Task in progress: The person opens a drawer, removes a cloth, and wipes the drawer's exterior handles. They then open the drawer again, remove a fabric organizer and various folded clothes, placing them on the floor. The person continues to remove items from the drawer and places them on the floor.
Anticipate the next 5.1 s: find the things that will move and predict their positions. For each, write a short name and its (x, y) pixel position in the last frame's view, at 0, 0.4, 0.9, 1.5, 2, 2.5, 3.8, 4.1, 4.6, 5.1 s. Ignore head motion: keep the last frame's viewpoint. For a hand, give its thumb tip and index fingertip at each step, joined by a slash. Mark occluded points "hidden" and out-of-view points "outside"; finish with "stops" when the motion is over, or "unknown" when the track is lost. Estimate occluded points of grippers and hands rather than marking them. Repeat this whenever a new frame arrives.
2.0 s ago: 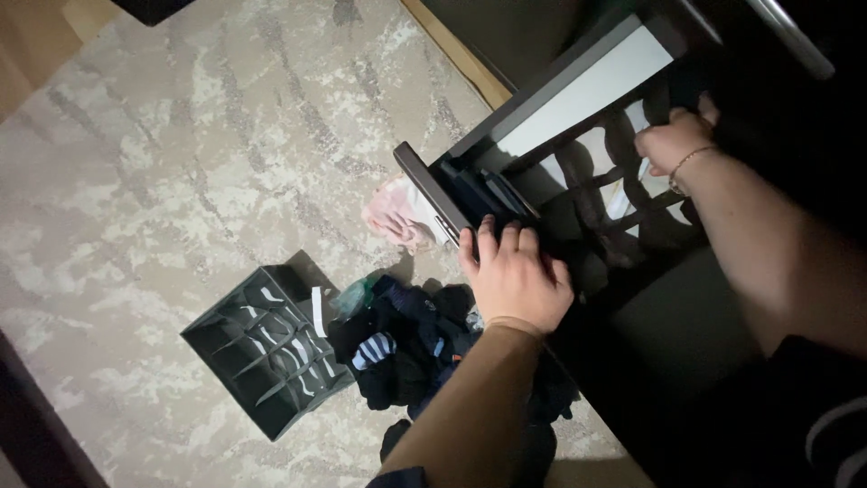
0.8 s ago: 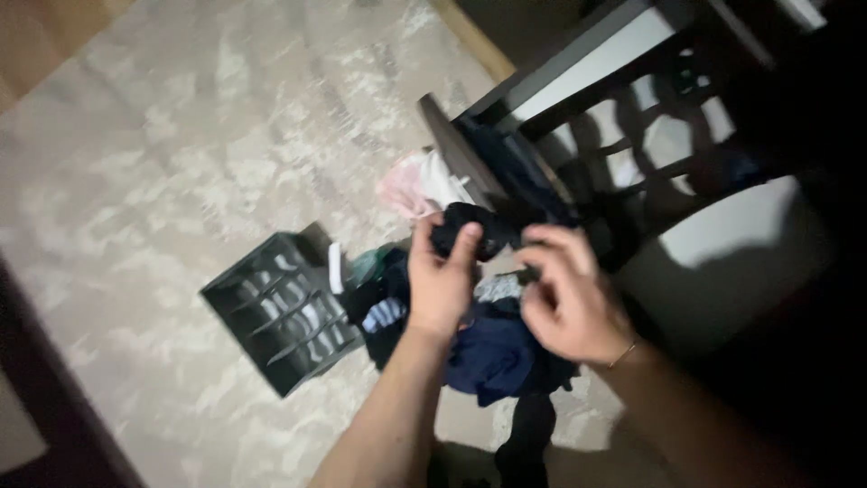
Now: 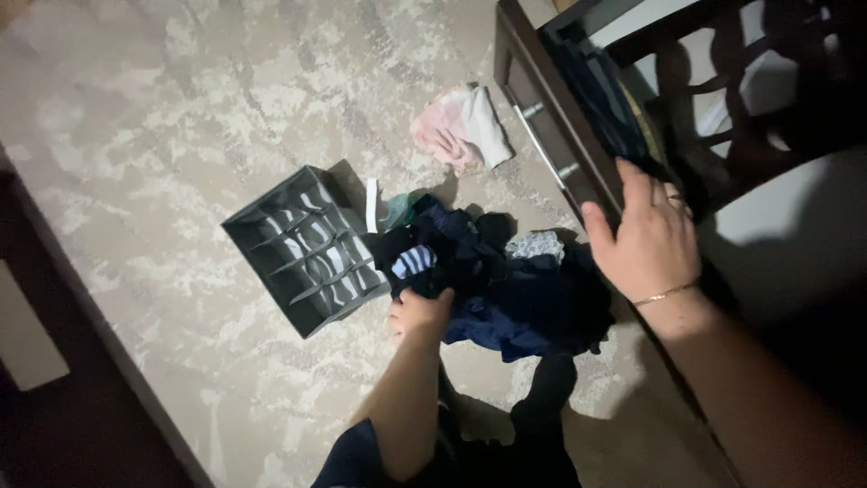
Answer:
plain black rolled socks: (425, 285) (447, 288) (447, 288) (447, 288) (447, 288) hidden hidden hidden hidden hidden
black rolled socks with thin white stripes: (826, 14) (826, 14) outside (805, 9) (847, 5) (566, 160) (493, 191) stops
left hand: (454, 285)/(416, 280) (647, 132)/(624, 93) (688, 126)/(654, 102) (679, 134)/(647, 104) (677, 137)/(644, 106) (578, 155)/(572, 140) (707, 199)/(693, 154) (706, 204)/(692, 146) stops
right hand: (587, 206)/(623, 160) (630, 196)/(644, 161) (822, 15)/outside (784, 40)/(803, 26) (790, 63)/(827, 32) (607, 230)/(606, 185) (807, 146)/(831, 142) (816, 97)/(815, 111) (805, 98)/(802, 114) (853, 121)/(847, 131)

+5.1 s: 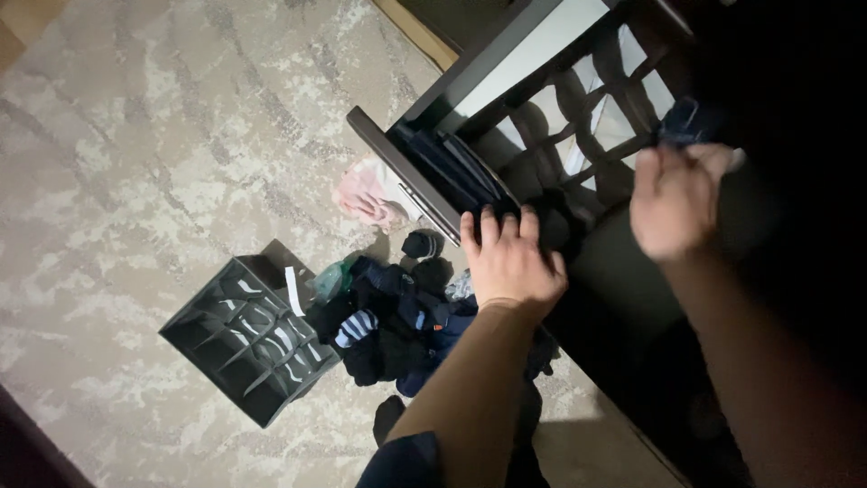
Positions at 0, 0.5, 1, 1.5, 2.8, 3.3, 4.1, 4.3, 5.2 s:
navy patterned rolled socks: (688, 123) (460, 293) (422, 292) stops
brown fabric organizer: (591, 131) (591, 131) (591, 131) (579, 137) (473, 247) (342, 351) outside outside outside
left hand: (553, 255)/(521, 203) (353, 345)/(344, 334) (361, 378)/(355, 371) (398, 382)/(391, 368) (256, 383)/(294, 328) outside/(242, 436) outside outside outside
right hand: (646, 157)/(651, 162) (435, 381)/(433, 348) (405, 365)/(395, 350) (579, 222)/(588, 238) (615, 375)/(646, 352) (493, 455)/(522, 455) outside outside outside

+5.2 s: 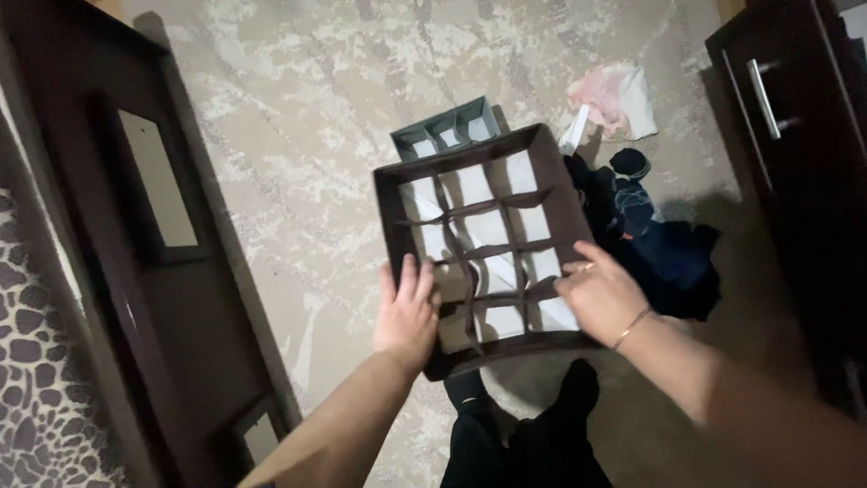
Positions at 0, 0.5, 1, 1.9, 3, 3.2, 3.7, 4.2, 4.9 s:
brown fabric organizer: (485, 251) (401, 284) (382, 245) (381, 239) (402, 220) stops
left hand: (424, 323)/(428, 293) (366, 346)/(361, 349) (363, 306)/(355, 310) (361, 296)/(352, 294) (672, 345)/(667, 340) (723, 371)/(718, 366) (799, 402)/(795, 381) outside outside
right hand: (576, 291)/(570, 291) (506, 300)/(482, 283) (587, 314)/(575, 302) (594, 331)/(586, 321) outside outside outside outside outside

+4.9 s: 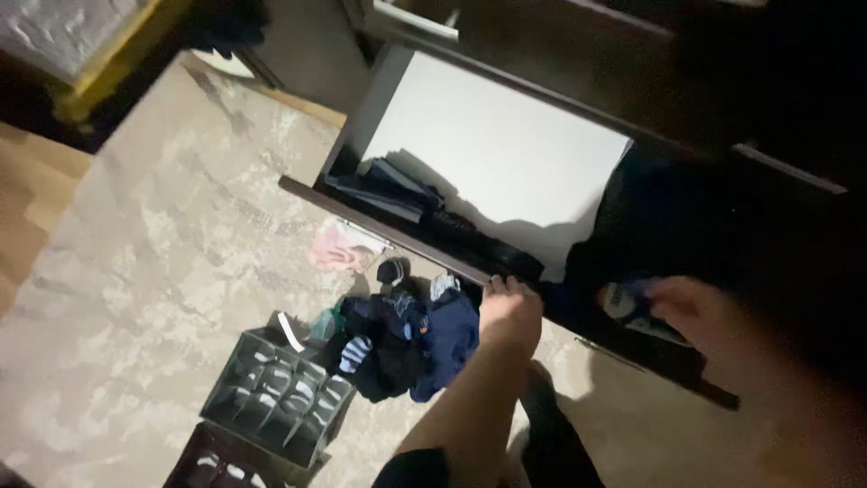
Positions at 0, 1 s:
left hand: (527, 307)/(519, 302) (474, 263)/(461, 252)
right hand: (660, 308)/(654, 299) (396, 226)/(420, 198)

